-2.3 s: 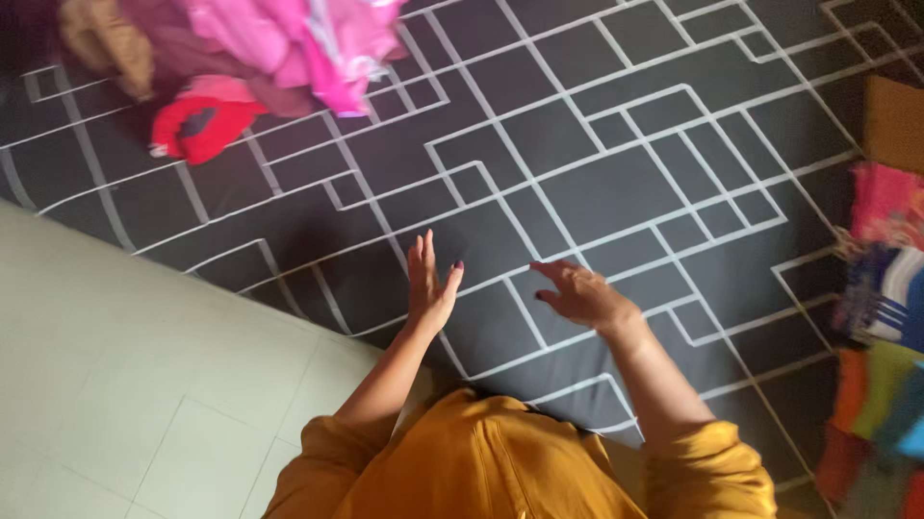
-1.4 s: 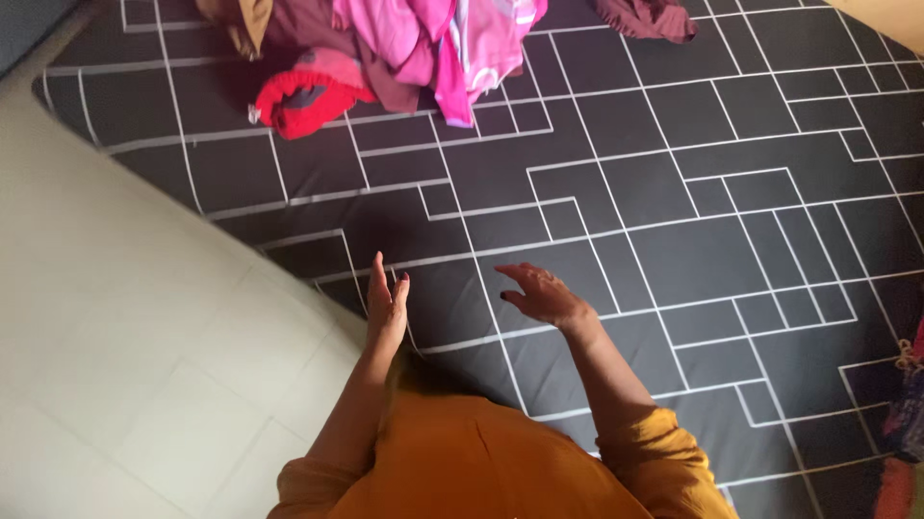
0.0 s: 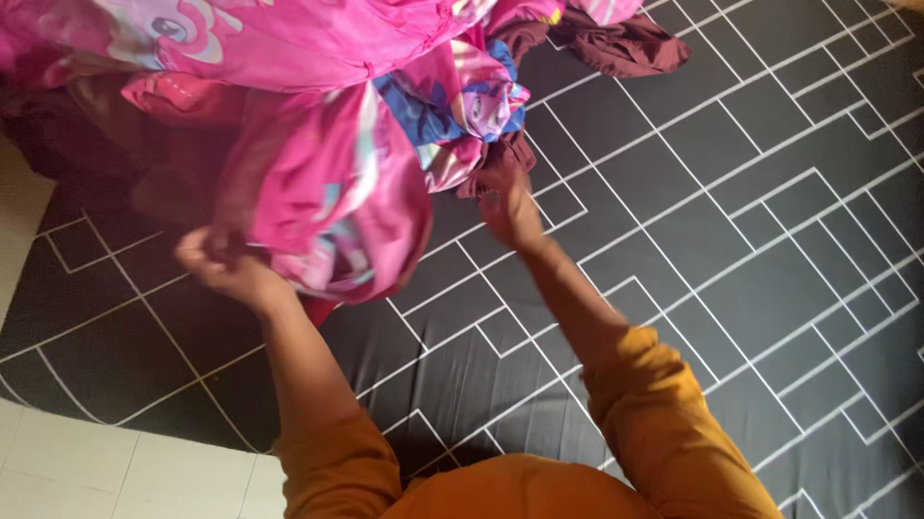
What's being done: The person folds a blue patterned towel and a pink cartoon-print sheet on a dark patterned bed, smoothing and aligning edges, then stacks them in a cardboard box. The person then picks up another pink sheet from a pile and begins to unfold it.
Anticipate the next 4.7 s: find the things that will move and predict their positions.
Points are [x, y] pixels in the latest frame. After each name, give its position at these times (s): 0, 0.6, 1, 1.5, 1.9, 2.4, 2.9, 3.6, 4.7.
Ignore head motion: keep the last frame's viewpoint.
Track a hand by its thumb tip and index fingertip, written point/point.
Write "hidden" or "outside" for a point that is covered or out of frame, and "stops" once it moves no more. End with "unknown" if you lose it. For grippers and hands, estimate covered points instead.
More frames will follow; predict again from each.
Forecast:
pink pony-print pillowcase: [469, 89] [505, 187] [562, 338] [705, 380] [732, 393] [712, 381] [770, 424] [816, 475] [814, 473]
large pink and pale blue sheet: [335, 195] [364, 172] [598, 262] stops
left hand: [229, 222]/[216, 233] [409, 234]/[380, 189] [511, 293]/[493, 261] [580, 306]/[583, 275] [605, 345]/[576, 315] [674, 354]/[691, 322] [690, 314]/[695, 302] [695, 340]/[695, 334] [734, 415]/[746, 392]
right hand: [480, 195]/[499, 155] [528, 307]/[521, 305] [614, 379]/[610, 374] [842, 442]/[846, 422] [811, 427]/[814, 409] [673, 340]/[678, 325] [794, 359]/[789, 352] [839, 430]/[859, 429] [799, 375]/[788, 380]

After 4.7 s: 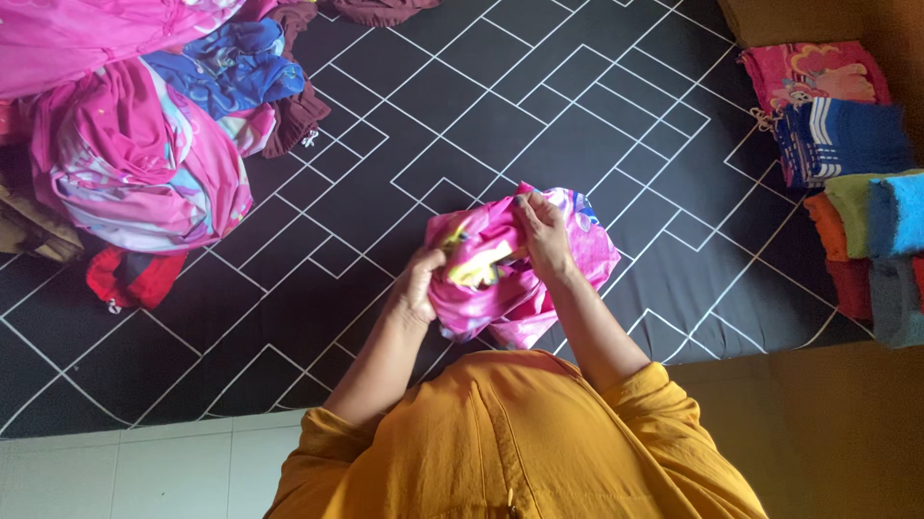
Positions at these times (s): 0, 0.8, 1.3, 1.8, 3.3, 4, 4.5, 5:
pink pony-print pillowcase: [513, 267] [513, 269] [507, 268] [502, 257] [493, 268] [492, 274] [493, 275] [478, 216]
left hand: [447, 252]/[468, 232] [432, 249]/[437, 234] [462, 226]/[461, 216] [413, 235]/[420, 223] [436, 254]/[450, 231] [433, 268]/[452, 232] [467, 247]/[448, 211] [393, 224]/[376, 203]
right hand: [520, 202]/[514, 210] [481, 233]/[488, 239] [490, 210]/[493, 203] [564, 186]/[547, 196] [501, 205]/[505, 210] [495, 219]/[500, 223] [472, 212]/[477, 218] [649, 122]/[637, 134]

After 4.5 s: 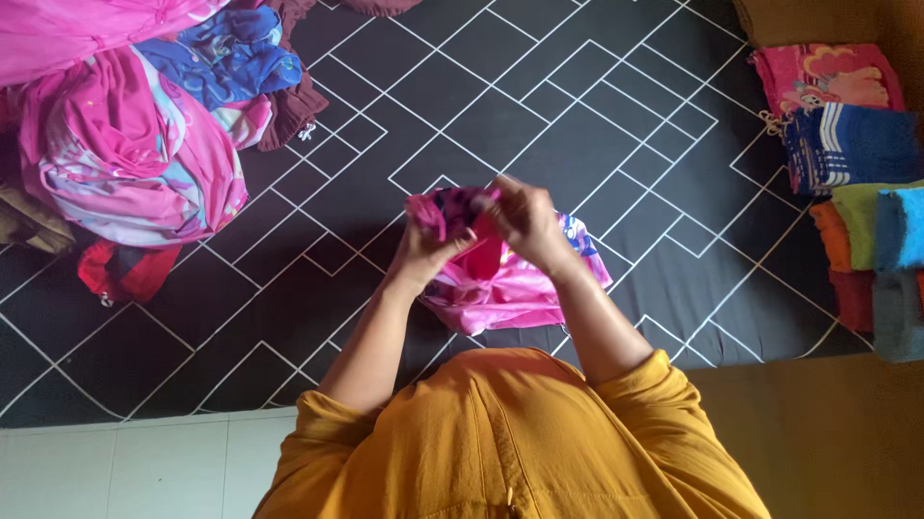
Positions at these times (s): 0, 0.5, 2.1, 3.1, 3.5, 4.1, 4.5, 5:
pink pony-print pillowcase: [498, 267] [487, 207] [528, 240] [539, 211] [552, 220] [541, 248] [526, 247] [512, 236]
left hand: [473, 237]/[455, 200] [399, 211]/[382, 188] [459, 216]/[447, 194] [549, 291]/[546, 282] [557, 293]/[539, 267] [446, 221]/[455, 220] [445, 265]/[442, 244] [414, 233]/[425, 209]
right hand: [480, 202]/[485, 209] [669, 118]/[655, 129] [581, 206]/[578, 189] [512, 173]/[504, 157] [492, 206]/[484, 190] [497, 260]/[494, 243] [599, 194]/[601, 179] [625, 159]/[628, 150]

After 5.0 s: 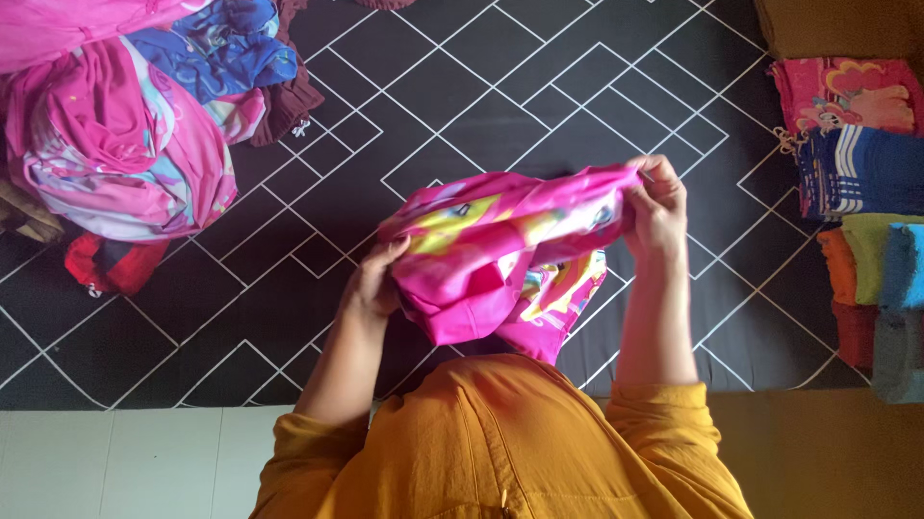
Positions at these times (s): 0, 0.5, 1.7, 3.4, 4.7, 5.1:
pink pony-print pillowcase: [505, 252] [506, 260] [508, 257] [476, 216] [486, 209] [452, 218]
left hand: [405, 246]/[419, 220] [431, 230]/[460, 217] [428, 248]/[448, 224] [402, 131]/[400, 115] [370, 191]/[356, 190] [286, 214]/[267, 225]
right hand: [626, 177]/[629, 169] [531, 228]/[536, 219] [490, 252]/[487, 252] [528, 115]/[511, 108] [530, 232]/[527, 222] [522, 240]/[519, 231]

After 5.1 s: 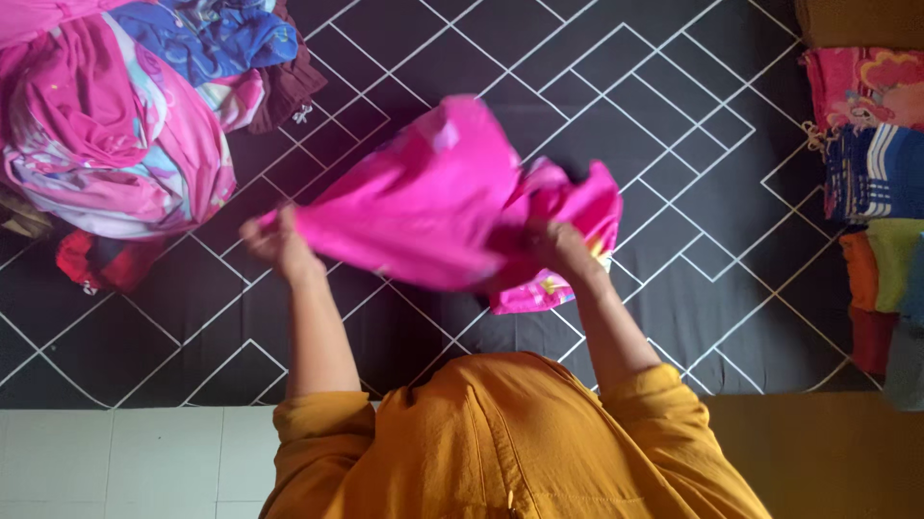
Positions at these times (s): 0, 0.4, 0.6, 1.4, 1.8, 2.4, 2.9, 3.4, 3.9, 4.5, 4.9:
pink pony-print pillowcase: [462, 209] [447, 227] [447, 226] [433, 196] [414, 233] [447, 169] [452, 175] [482, 175] [475, 179] [524, 270] [562, 76]
left hand: [288, 200]/[267, 212] [441, 249]/[434, 235] [434, 239]/[431, 236] [415, 237]/[407, 230] [374, 271]/[375, 252] [432, 270]/[440, 254] [399, 269]/[379, 269] [354, 247]/[358, 256] [385, 233]/[402, 251] [309, 191]/[342, 169] [293, 110]/[290, 68]
right hand: [533, 234]/[530, 224] [621, 195]/[614, 186] [586, 195]/[584, 192] [568, 183]/[573, 167] [472, 175]/[470, 160] [631, 216]/[629, 199] [589, 231]/[594, 235] [696, 225]/[689, 231] [697, 232]/[693, 239] [805, 224]/[791, 208] [913, 173]/[902, 151]

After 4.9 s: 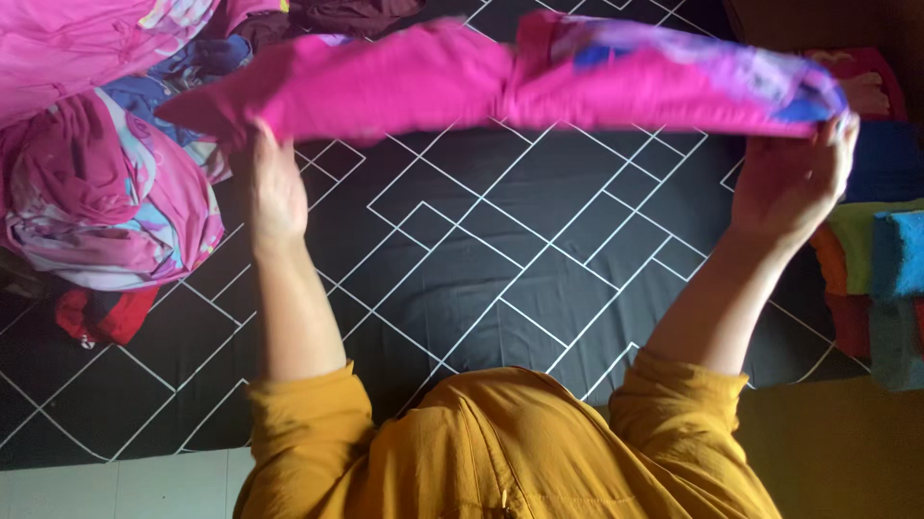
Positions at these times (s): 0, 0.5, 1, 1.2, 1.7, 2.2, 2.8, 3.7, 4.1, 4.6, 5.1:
pink pony-print pillowcase: [505, 84] [474, 175] [481, 189] [481, 200] [472, 246] [458, 251] [465, 256] [464, 253] [471, 239] stops
left hand: [261, 144]/[257, 107] [370, 269]/[371, 270] [312, 280]/[308, 281] [316, 297]/[307, 296] [292, 321]/[268, 309] [447, 140]/[463, 121] [469, 138]/[469, 125] [516, 332]/[503, 311] [535, 341]/[516, 319] [531, 333]/[524, 328] [534, 333]/[523, 312]
right hand: [829, 130]/[817, 111] [657, 265]/[657, 269] [660, 283]/[677, 278] [667, 299]/[679, 294] [667, 331]/[677, 326] [652, 151]/[639, 149] [616, 126]/[617, 121] [488, 181]/[501, 172] [494, 177]/[504, 170] [493, 178]/[507, 178] [490, 166]/[515, 167]

